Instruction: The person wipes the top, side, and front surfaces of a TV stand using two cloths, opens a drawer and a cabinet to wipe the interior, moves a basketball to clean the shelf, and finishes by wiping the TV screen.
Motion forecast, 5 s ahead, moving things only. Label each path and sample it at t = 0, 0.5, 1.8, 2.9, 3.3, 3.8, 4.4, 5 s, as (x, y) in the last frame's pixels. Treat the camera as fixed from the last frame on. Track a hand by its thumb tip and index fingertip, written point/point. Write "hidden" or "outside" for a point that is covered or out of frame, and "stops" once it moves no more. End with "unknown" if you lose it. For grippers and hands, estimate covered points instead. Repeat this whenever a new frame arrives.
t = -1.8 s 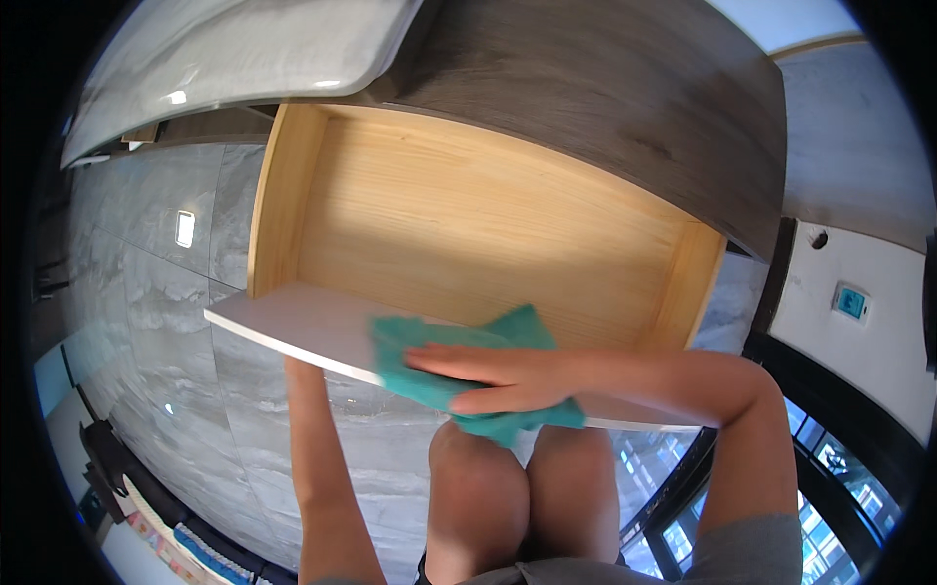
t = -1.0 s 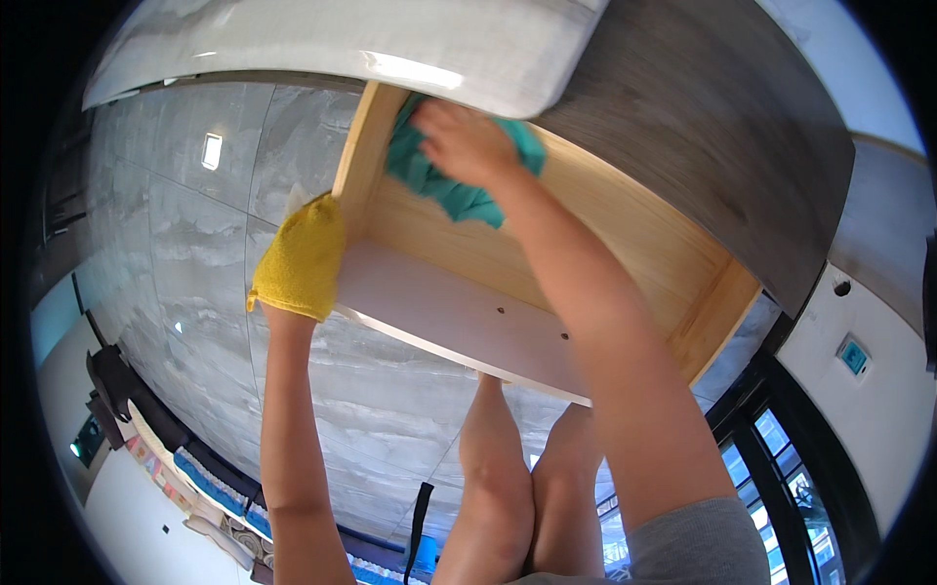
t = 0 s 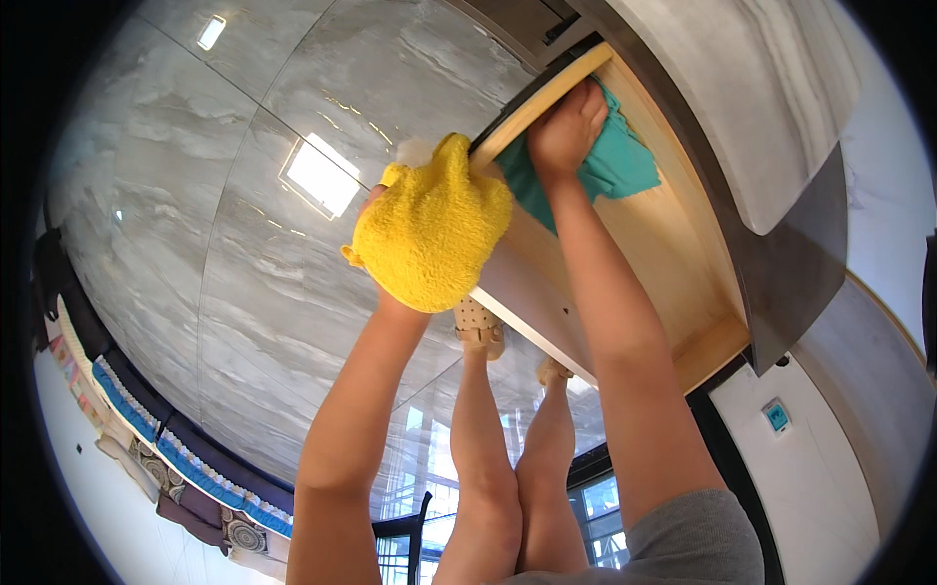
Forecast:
teal cloth: (600, 161) (573, 161) (606, 321) (747, 235) (849, 318) outside (422, 17) outside
yellow cloth: (432, 227) (422, 225) (418, 204) (613, 369) (691, 301) (445, 183) outside outside
white-fronted wooden drawer: (615, 249) (615, 249) (615, 249) (593, 257) (644, 204) (648, 197) stops
left hand: (480, 216)/(467, 165) (458, 203)/(485, 156) (446, 187)/(470, 155) (645, 370)/(636, 345) (699, 284)/(692, 264) (501, 170)/(480, 147) outside (295, 16)/(305, 0)
right hand: (551, 102)/(576, 79) (574, 148)/(567, 117) (612, 330)/(603, 314) (709, 261)/(731, 224) (865, 334)/(872, 300) outside (450, 36)/(445, 9) outside

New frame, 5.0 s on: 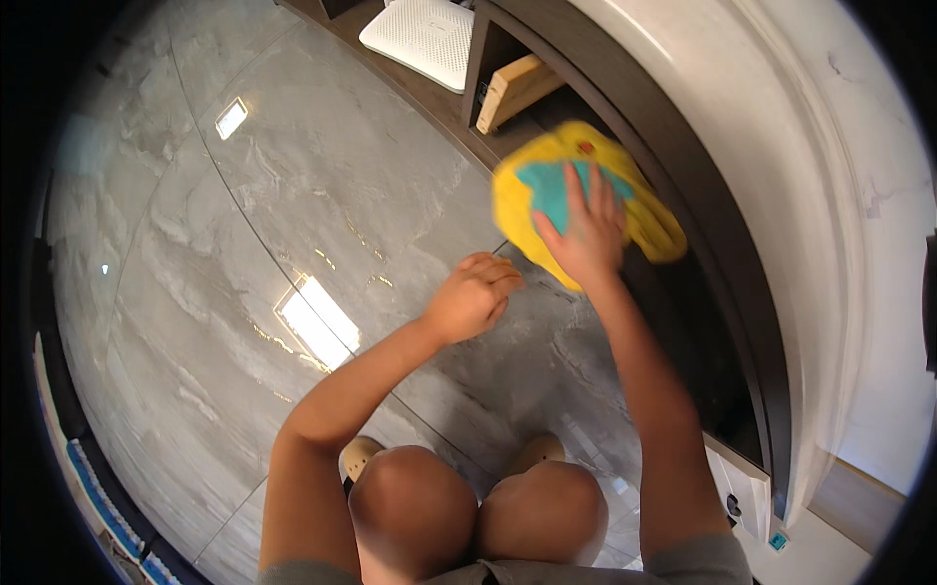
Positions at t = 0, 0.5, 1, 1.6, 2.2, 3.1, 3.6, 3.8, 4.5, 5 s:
teal cloth: (564, 190) (572, 103) (740, 314) (744, 304) (748, 293) (502, 196) (638, 384) (565, 277) (351, 230) (473, 8)
yellow cloth: (578, 205) (556, 143) (718, 314) (612, 142) (721, 335) (557, 166) (678, 357) (610, 239) (346, 269) (441, 74)
left hand: (496, 297)/(519, 285) (397, 337)/(416, 325) (393, 343)/(412, 340) (406, 366)/(422, 362) (374, 376)/(390, 372) (420, 345)/(441, 345) (346, 364)/(357, 359) (395, 346)/(412, 342) (230, 313)/(243, 307) (183, 186)/(197, 175)
right hand: (538, 214)/(573, 164) (567, 110)/(580, 82) (732, 325)/(750, 321) (578, 123)/(597, 94) (736, 303)/(754, 289) (523, 235)/(523, 189) (651, 406)/(646, 377) (592, 297)/(567, 266) (373, 215)/(347, 197) (468, 34)/outside

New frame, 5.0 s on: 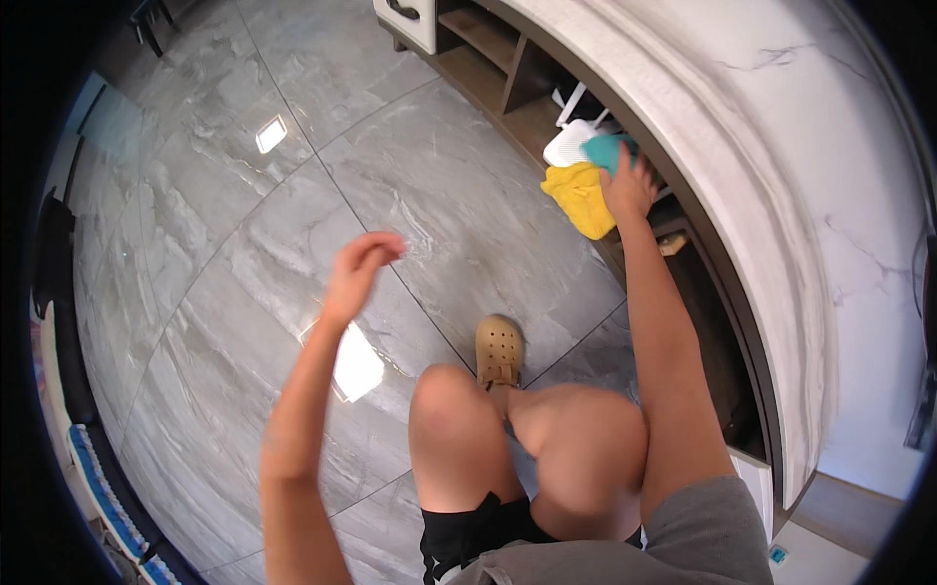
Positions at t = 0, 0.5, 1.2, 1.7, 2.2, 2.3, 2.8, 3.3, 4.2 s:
teal cloth: (608, 151) (588, 172) (559, 211) (549, 184) (578, 154) (561, 168) (626, 214) hidden hidden
yellow cloth: (580, 197) (560, 216) (580, 219) (536, 211) (543, 181) (543, 200) (584, 211) (624, 193) (550, 158)
white router: (577, 146) (577, 146) (553, 168) (583, 167) (587, 165) (586, 166) (608, 142) (607, 127) (619, 157)
left hand: (382, 249)/(396, 243) (460, 165)/(473, 156) (537, 138)/(535, 142) (556, 119)/(564, 152) (568, 137)/(573, 159) (570, 137)/(572, 154) (584, 109)/(595, 132) (594, 94)/(612, 115) (604, 139)/(616, 149)
right hand: (602, 172)/(623, 143) (571, 222)/(573, 192) (587, 205)/(600, 197) (539, 225)/(536, 195) (548, 187)/(556, 164) (546, 208)/(549, 182) (583, 216)/(611, 203) (627, 161)/(647, 163) (546, 160)/(574, 155)

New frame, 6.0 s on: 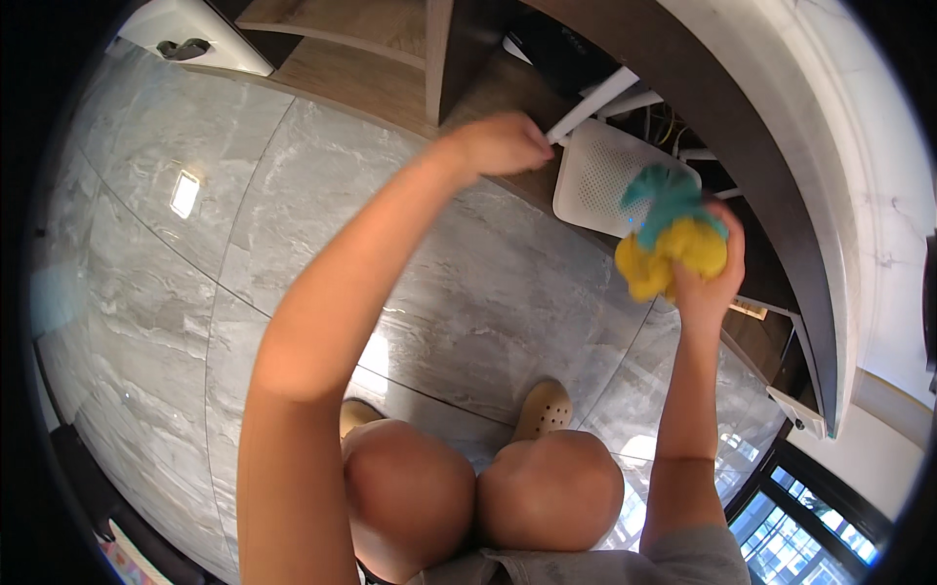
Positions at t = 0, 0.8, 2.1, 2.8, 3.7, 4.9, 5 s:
teal cloth: (666, 202) (526, 172) (506, 107) outside hidden hidden hidden
yellow cloth: (666, 256) (564, 243) (523, 160) (348, 21) outside outside outside
left hand: (566, 168)/(559, 168) (558, 62)/(554, 59) (492, 75)/(538, 82) (265, 151)/(284, 128) outside outside outside
right hand: (663, 258)/(688, 225) (548, 219)/(572, 150) (526, 166)/(521, 110) (324, 28)/outside outside outside outside

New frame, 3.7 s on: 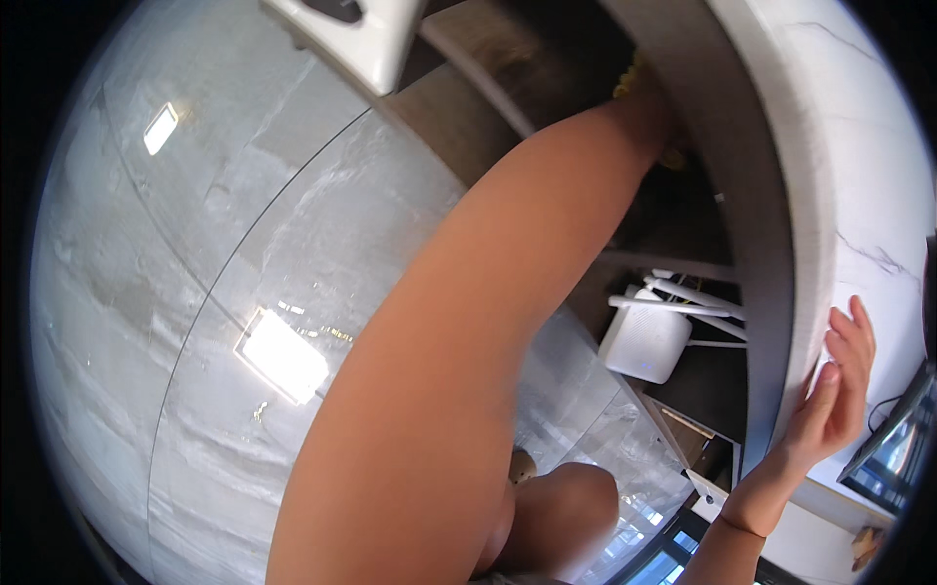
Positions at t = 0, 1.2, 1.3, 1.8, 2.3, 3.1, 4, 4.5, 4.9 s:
teal cloth: hidden hidden hidden (659, 169) hidden hidden hidden (440, 91) (528, 267)
yellow cloth: (637, 85) (551, 68) (551, 89) (549, 203) (493, 153) (490, 190) (423, 71) (389, 168) (588, 290)
left hand: (677, 131)/(679, 115) (622, 64)/(615, 46) (651, 96)/(641, 79) (644, 233)/(623, 217) (515, 110)/(516, 93) (567, 197)/(565, 187) (510, 65)/(506, 52) (430, 136)/(411, 123) (575, 297)/(587, 277)
right hand: (830, 362)/(828, 331) (819, 368)/(826, 325) (817, 361)/(822, 319) (816, 344)/(819, 313) (828, 362)/(834, 320) (804, 366)/(828, 333) (793, 374)/(817, 347) (801, 367)/(810, 325) (812, 343)/(815, 306)

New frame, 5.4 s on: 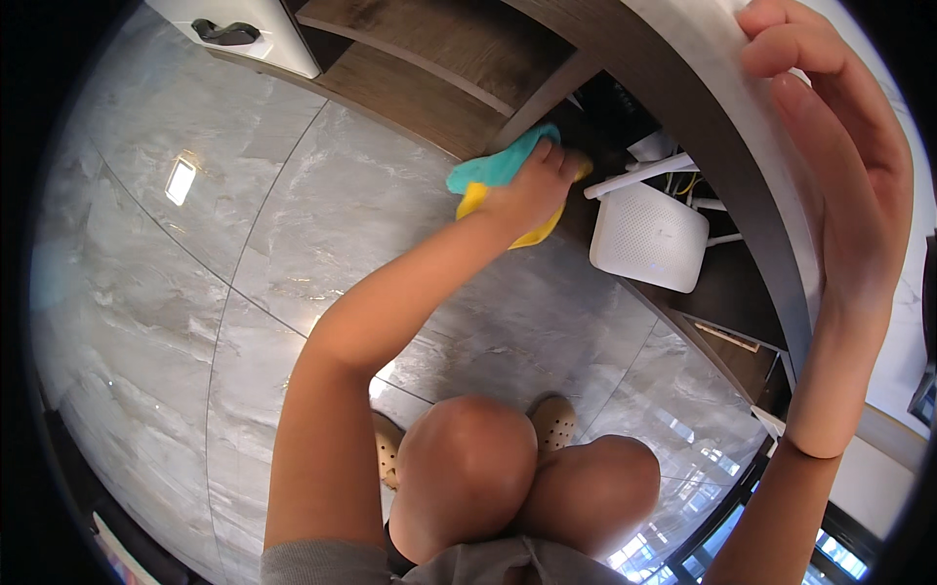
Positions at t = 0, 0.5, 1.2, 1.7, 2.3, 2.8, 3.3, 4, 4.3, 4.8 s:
teal cloth: (498, 161) (385, 108) (413, 93) (438, 81) outside outside (221, 44) (179, 70) (196, 84) (220, 74)
yellow cloth: (520, 212) (455, 144) (411, 276) (369, 43) hidden (182, 9) (204, 89) (161, 78) (212, 31) (246, 36)
white-fronted drawer with black handle: (242, 29) (242, 29) (242, 29) (260, 12) (225, 42) (251, 21) (223, 24) outside stops
left hand: (555, 184)/(561, 162) (453, 73)/(447, 57) (382, 187)/(425, 190) (232, 17)/(250, 19) (223, 59)/(235, 63) (234, 44)/(249, 39) (215, 60)/(221, 53) (134, 89)/(160, 68) (194, 49)/(207, 36) (266, 42)/(242, 41)
right hand: (788, 111)/(758, 77) (786, 96)/(762, 76) (439, 301)/(382, 258) (359, 14)/outside unknown

